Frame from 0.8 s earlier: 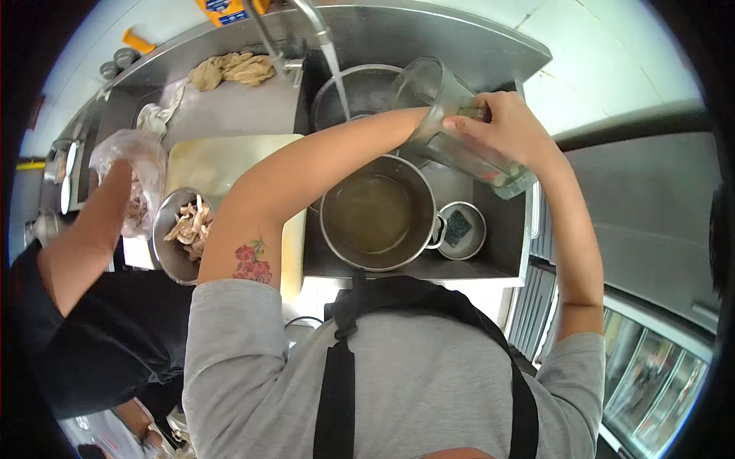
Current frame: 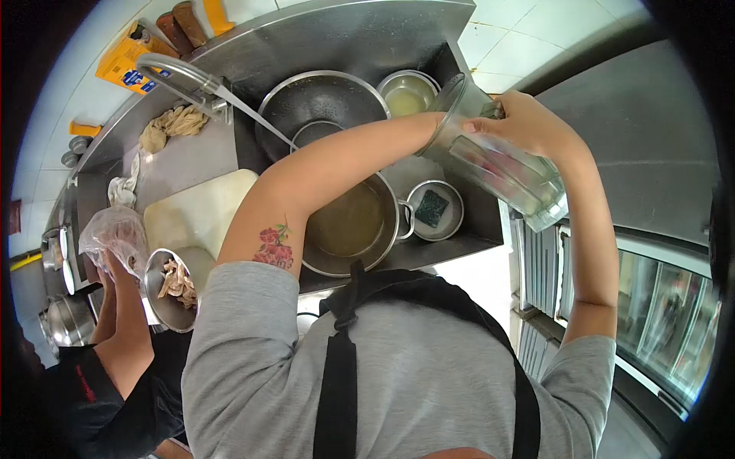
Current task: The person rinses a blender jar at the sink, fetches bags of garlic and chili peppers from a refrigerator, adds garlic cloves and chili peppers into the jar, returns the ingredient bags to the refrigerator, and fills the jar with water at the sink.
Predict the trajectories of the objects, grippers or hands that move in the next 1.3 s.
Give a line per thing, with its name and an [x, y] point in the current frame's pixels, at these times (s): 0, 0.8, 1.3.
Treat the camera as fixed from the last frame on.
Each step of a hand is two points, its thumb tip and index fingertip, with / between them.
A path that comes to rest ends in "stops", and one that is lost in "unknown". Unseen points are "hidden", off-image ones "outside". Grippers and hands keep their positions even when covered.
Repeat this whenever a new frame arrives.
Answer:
clear blender jar: [496, 155] [514, 151] [521, 148]
right hand: [472, 130]/[492, 120] [486, 125]/[516, 122] [511, 134]/[532, 137]

